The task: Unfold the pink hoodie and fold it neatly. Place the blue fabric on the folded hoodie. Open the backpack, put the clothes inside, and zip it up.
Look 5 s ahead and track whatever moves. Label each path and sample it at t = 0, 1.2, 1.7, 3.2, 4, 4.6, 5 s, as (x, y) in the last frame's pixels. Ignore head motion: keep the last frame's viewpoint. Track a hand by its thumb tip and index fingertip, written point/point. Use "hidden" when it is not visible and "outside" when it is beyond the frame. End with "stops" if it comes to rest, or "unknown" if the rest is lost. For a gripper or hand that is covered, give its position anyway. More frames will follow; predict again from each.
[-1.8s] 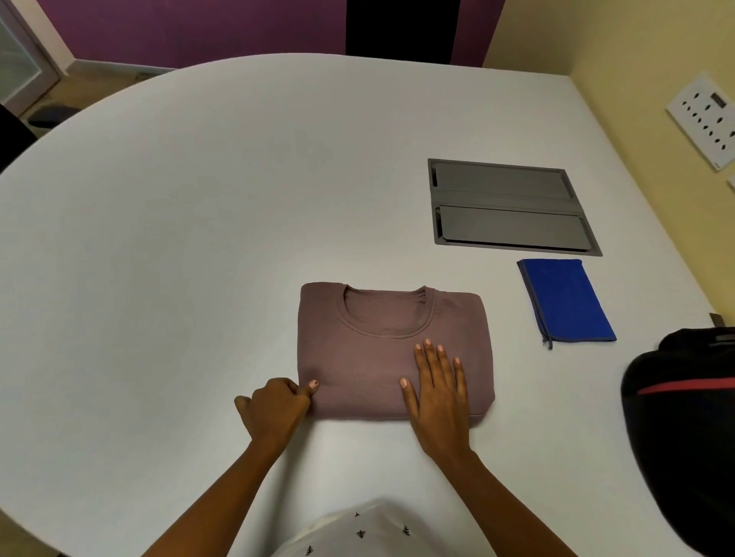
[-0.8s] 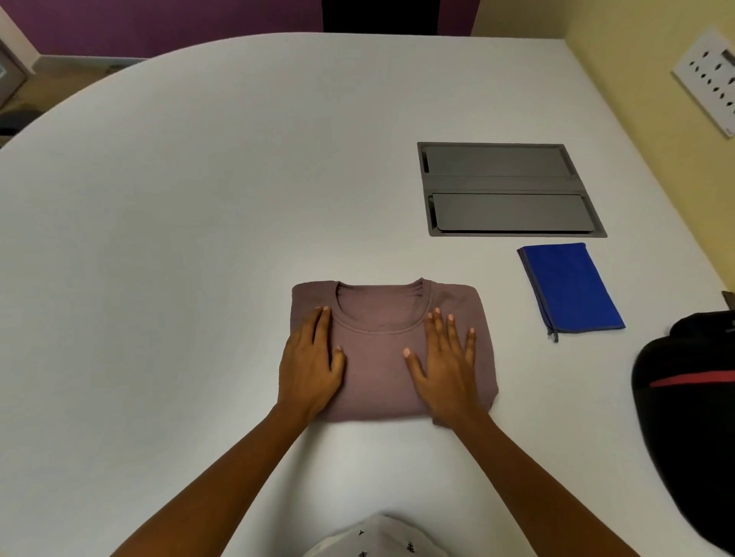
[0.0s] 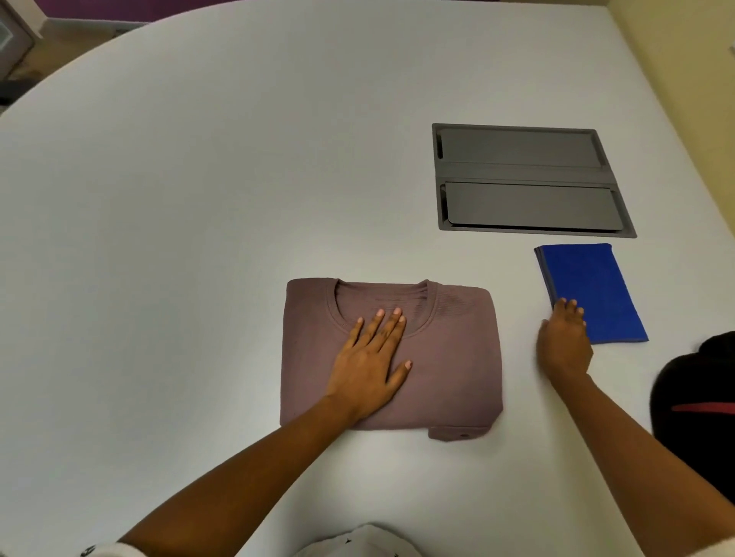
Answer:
folded blue cloth: (590, 292) (545, 428) (473, 424) (386, 358) (386, 342) stops
left hand: (408, 357)/(399, 317) (465, 401)/(478, 343) (374, 336)/(396, 335) (326, 415)/(345, 409) (362, 386)/(345, 350) (400, 391)/(406, 363) (534, 464)/(559, 456)
right hand: (549, 330)/(570, 305) (550, 392)/(562, 386) (508, 399)/(507, 379) (442, 421)/(430, 404) (397, 384)/(426, 350) (506, 447)/(519, 395) outside

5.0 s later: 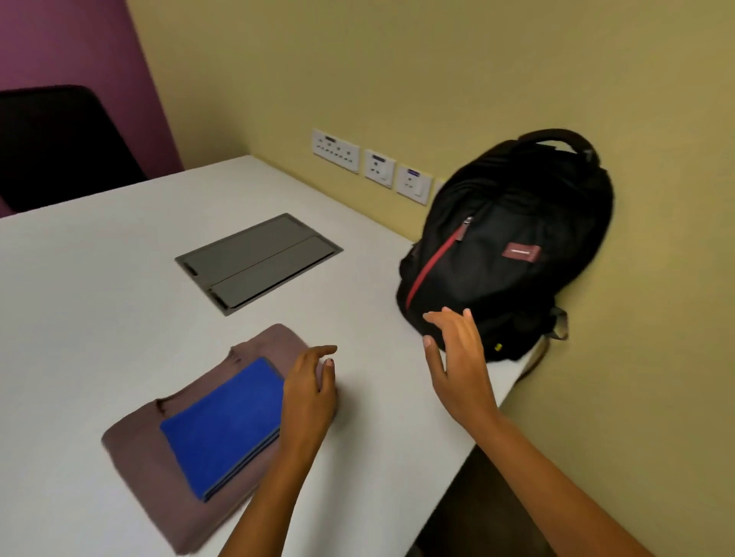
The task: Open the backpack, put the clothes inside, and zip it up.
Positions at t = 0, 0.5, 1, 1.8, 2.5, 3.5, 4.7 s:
left hand: (325, 359)/(334, 347) (446, 294)/(455, 288) (523, 247)/(533, 246) (467, 194)/(460, 195) (439, 204)/(435, 211) (491, 150)/(491, 145) (590, 191)/(586, 190)
right hand: (431, 334)/(427, 316) (572, 278)/(559, 268) (619, 229)/(614, 218) (548, 186)/(542, 174) (512, 199)/(501, 184) (498, 151)/(496, 151) (607, 203)/(611, 195)

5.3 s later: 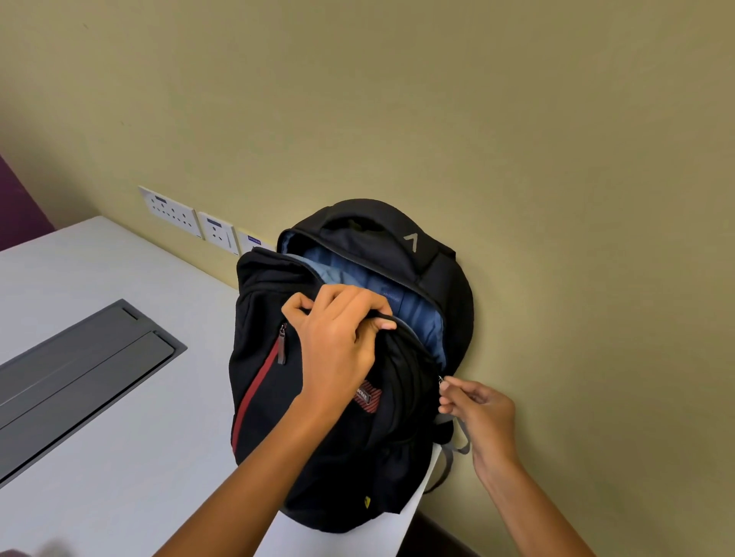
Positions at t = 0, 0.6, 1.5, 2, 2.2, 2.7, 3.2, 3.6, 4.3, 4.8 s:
black backpack with red zipper: (350, 365) (353, 363) (347, 357) (342, 362) (336, 369) stops
left hand: (379, 307)/(385, 313) (357, 357)/(352, 365) outside outside outside outside outside outside outside outside
right hand: (444, 389)/(446, 383) (445, 407)/(447, 392) (322, 520)/(318, 490) (321, 546)/(308, 509) outside outside outside outside outside outside

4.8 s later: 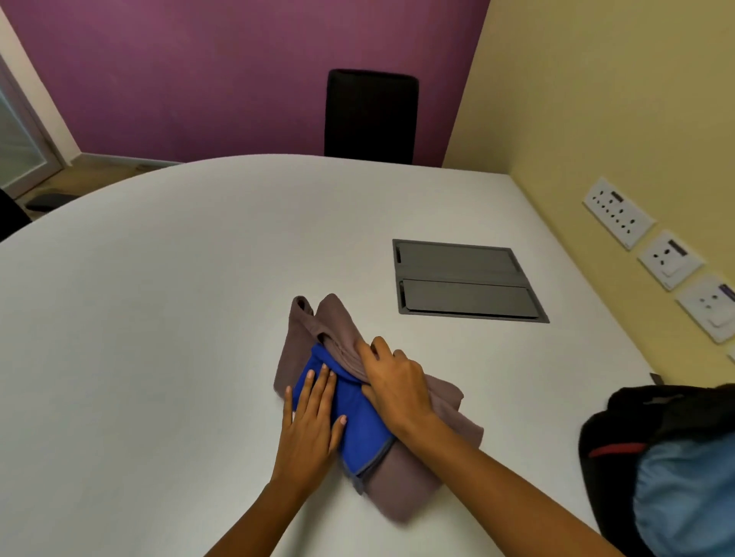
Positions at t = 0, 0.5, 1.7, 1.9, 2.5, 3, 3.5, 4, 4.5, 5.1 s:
pink sweatshirt: (370, 408) (521, 342) outside outside outside outside outside outside outside outside
folded blue cloth: (348, 411) (495, 348) outside outside outside outside outside outside outside outside
black backpack with red zipper: (666, 471) (666, 471) (666, 471) (666, 471) (666, 471) (666, 471) (666, 471) (666, 471) (666, 471) outside
left hand: (346, 409)/(332, 377) (449, 409)/(441, 359) outside outside outside outside outside outside outside outside
right hand: (375, 395)/(370, 359) (544, 340)/(584, 292) outside outside outside outside outside outside outside outside

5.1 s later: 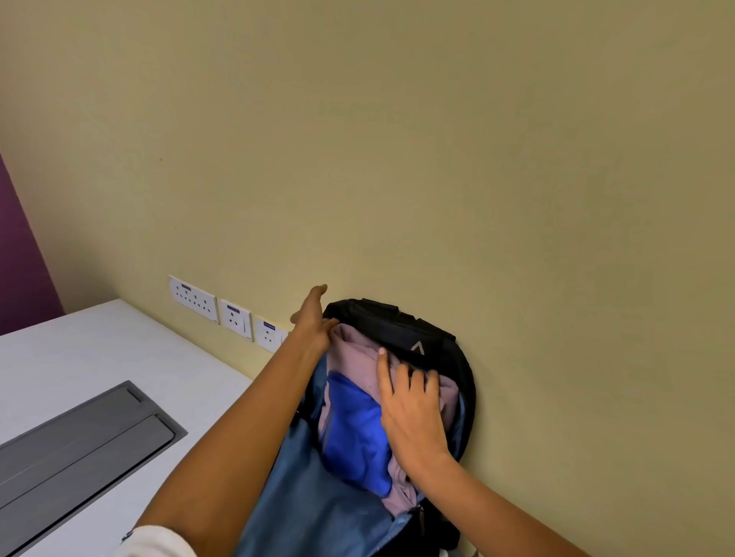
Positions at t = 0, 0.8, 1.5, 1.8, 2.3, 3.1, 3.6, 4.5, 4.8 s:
black backpack with red zipper: (358, 442) (361, 449) (347, 462) (346, 460) (349, 467) (358, 466) (365, 463) (364, 453) (356, 449)
left hand: (333, 287)/(323, 304) (340, 336)/(320, 328) (285, 511)/(286, 510) (278, 516)/(281, 522) (333, 452)/(331, 440) (369, 394)/(370, 392) (385, 376)/(390, 372) (403, 387)/(413, 372) (451, 493)/(457, 479)
right hand: (397, 393)/(395, 355) (395, 409)/(380, 366) outside (333, 540)/(340, 547) (423, 468)/(422, 469) (434, 523)/(429, 515) (431, 519)/(423, 528) (455, 456)/(464, 477) (463, 470)/(465, 488)

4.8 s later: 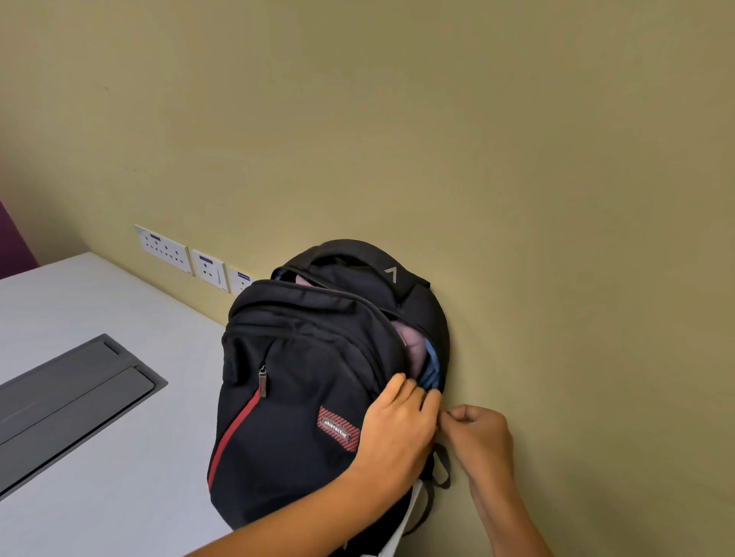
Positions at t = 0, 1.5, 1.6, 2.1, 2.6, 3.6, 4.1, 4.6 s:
black backpack with red zipper: (327, 396) (328, 398) (329, 399) (327, 385) (320, 380) (335, 376) (327, 373) (324, 378)
left hand: (421, 435)/(428, 422) (416, 333)/(416, 331) (405, 324)/(404, 322) (350, 278)/(346, 273) (275, 257)/(268, 254) (238, 344)/(241, 351) (224, 364)/(226, 345) (317, 369)/(304, 338)
right hand: (434, 414)/(435, 431) (409, 356)/(417, 340) (412, 354)/(416, 344) (381, 326)/(393, 310) (375, 304)/(371, 301) (327, 289)/(313, 278) (317, 303)/(312, 298) (346, 379)/(341, 344)

